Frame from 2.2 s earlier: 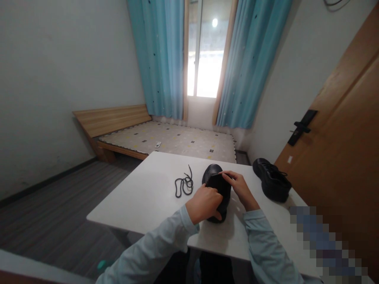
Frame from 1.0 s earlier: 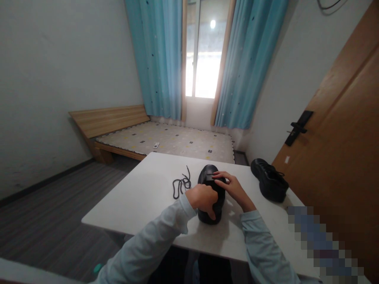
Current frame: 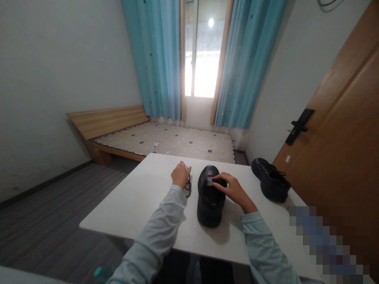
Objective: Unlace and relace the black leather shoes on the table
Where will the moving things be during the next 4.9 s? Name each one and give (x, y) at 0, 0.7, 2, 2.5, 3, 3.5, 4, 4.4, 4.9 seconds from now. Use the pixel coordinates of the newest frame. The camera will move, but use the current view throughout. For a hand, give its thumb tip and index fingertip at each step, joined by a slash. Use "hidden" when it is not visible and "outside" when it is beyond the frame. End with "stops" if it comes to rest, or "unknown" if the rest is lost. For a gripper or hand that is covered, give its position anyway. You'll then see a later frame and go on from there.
black shoelace: (188, 185) (188, 187) (184, 190) (183, 191) (171, 186) stops
left hand: (190, 167)/(184, 167) (192, 170)/(192, 167) (199, 173)/(199, 174) (202, 174)/(201, 175) (203, 174)/(202, 175) (202, 166)/(205, 167) (209, 173)/(211, 173) (207, 167)/(209, 169) (205, 163)/(208, 163)
right hand: (213, 184)/(212, 180) (215, 181)/(207, 167) (207, 176)/(208, 175) (209, 175)/(207, 175) (209, 174)/(207, 177) (209, 173)/(207, 174) (210, 170)/(208, 172) (221, 173)/(216, 168) (223, 176)/(222, 170)

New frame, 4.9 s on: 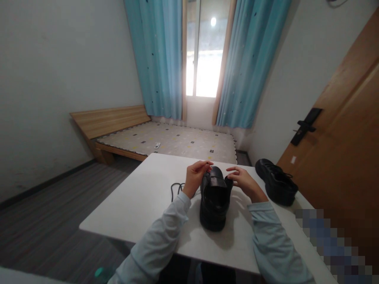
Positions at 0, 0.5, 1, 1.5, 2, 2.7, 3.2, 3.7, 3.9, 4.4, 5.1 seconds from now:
black shoelace: (178, 189) (181, 188) (182, 188) (181, 188) (181, 187) (181, 187) (196, 188) (229, 178) (230, 177) (236, 175) (242, 175)
left hand: (210, 164)/(213, 164) (226, 178)/(227, 177) (225, 178)/(225, 178) (225, 177)/(225, 178) (224, 177)/(224, 177) (225, 177)/(226, 176) (206, 169)/(200, 171) (213, 167)/(211, 170) (213, 169)/(211, 172) stops
right hand: (228, 178)/(227, 171) (230, 179)/(228, 174) (230, 179)/(228, 176) (229, 178)/(228, 177) (227, 178)/(228, 180) (225, 177)/(227, 183) (226, 177)/(228, 183) (231, 176)/(233, 180) (233, 175)/(234, 179) (251, 171)/(252, 174) (300, 166)/(293, 165)

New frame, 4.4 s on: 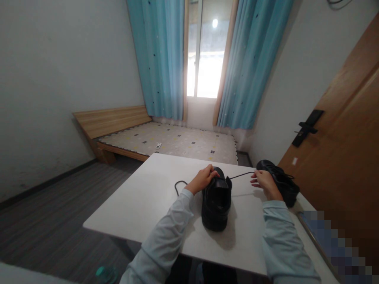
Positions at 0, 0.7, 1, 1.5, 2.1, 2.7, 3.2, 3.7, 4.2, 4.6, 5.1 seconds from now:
black shoelace: (238, 176) (244, 176) (245, 180) (245, 187) (233, 200) (231, 196) (214, 168) (231, 151) (237, 146) (240, 140) (230, 139)
left hand: (217, 172)/(215, 175) (216, 172)/(214, 175) (216, 172)/(214, 175) (216, 171)/(214, 173) (220, 171)/(217, 173) (221, 170)/(218, 173) (212, 157)/(209, 160) (225, 116)/(220, 122) (237, 94)/(235, 100) (244, 78)/(242, 87) (225, 79)/(224, 85)
right hand: (253, 172)/(253, 175) (302, 168)/(295, 166) unknown

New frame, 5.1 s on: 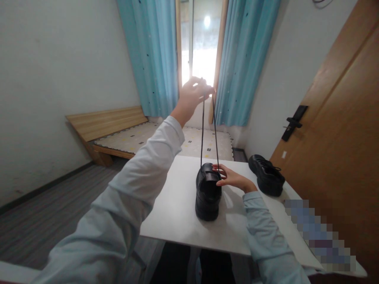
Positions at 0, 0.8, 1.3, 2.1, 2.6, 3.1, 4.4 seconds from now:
black shoelace: (215, 134) (195, 163) (190, 172) (186, 194) (187, 194) (188, 195) (218, 162)
left hand: (207, 81)/(206, 86) (201, 146)/(196, 145) (192, 154)/(186, 152) (202, 173)/(201, 167) (201, 173)/(201, 169) (203, 173)/(202, 170) (201, 165)/(198, 160)
right hand: (217, 185)/(212, 168) (215, 175)/(210, 164) (213, 175)/(204, 174) (210, 173)/(204, 170) (208, 174)/(203, 172) (205, 175)/(204, 175) (230, 155)/(232, 156)

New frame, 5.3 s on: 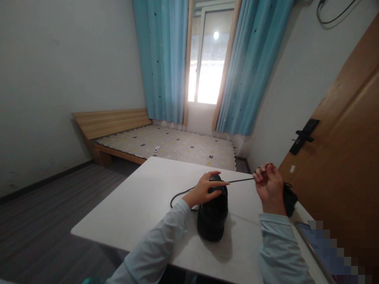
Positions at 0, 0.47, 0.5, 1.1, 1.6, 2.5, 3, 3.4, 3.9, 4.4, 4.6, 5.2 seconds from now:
black shoelace: (238, 181) (236, 183) (237, 183) (229, 186) (234, 196) (223, 187) (208, 172) (203, 178) (200, 178) (191, 211) stops
left hand: (222, 193)/(229, 184) (219, 190)/(221, 190) (219, 191)/(221, 190) (221, 190)/(222, 190) (220, 189)/(223, 184) (220, 190)/(220, 188) (200, 163)/(201, 168) (194, 160)/(194, 166) (193, 160)/(193, 165) (210, 187)/(208, 187) (211, 188)/(209, 187) (210, 182)/(208, 180)
right hand: (267, 164)/(267, 166) (261, 165)/(261, 164) (257, 166)/(257, 164) (227, 188)/(226, 186) (224, 189)/(228, 190) (221, 185)/(227, 189) (220, 199)/(217, 178) (221, 200)/(217, 179) (222, 200)/(218, 179) (214, 193)/(213, 192) (213, 191)/(211, 191) (213, 189)/(214, 191)

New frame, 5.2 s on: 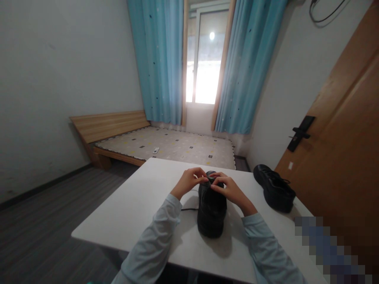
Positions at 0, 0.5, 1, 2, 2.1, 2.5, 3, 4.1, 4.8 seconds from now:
black shoelace: (191, 209) (222, 179) (197, 184) (197, 181) (201, 180) (216, 182) (216, 182) (224, 177) (223, 179)
left hand: (208, 180)/(206, 179) (198, 210)/(196, 205) (195, 207)/(195, 206) (198, 171)/(198, 171) (203, 172)/(203, 173) (214, 177)/(216, 177) (218, 180)/(217, 178) (216, 178)/(220, 185) (216, 178)/(221, 184)
right hand: (211, 186)/(212, 189) (232, 174)/(233, 179) (223, 184)/(226, 190) (227, 171)/(227, 173) (224, 172)/(223, 173) (224, 174)/(221, 174) (219, 178)/(216, 178) (223, 183)/(227, 183) (223, 184)/(226, 185)

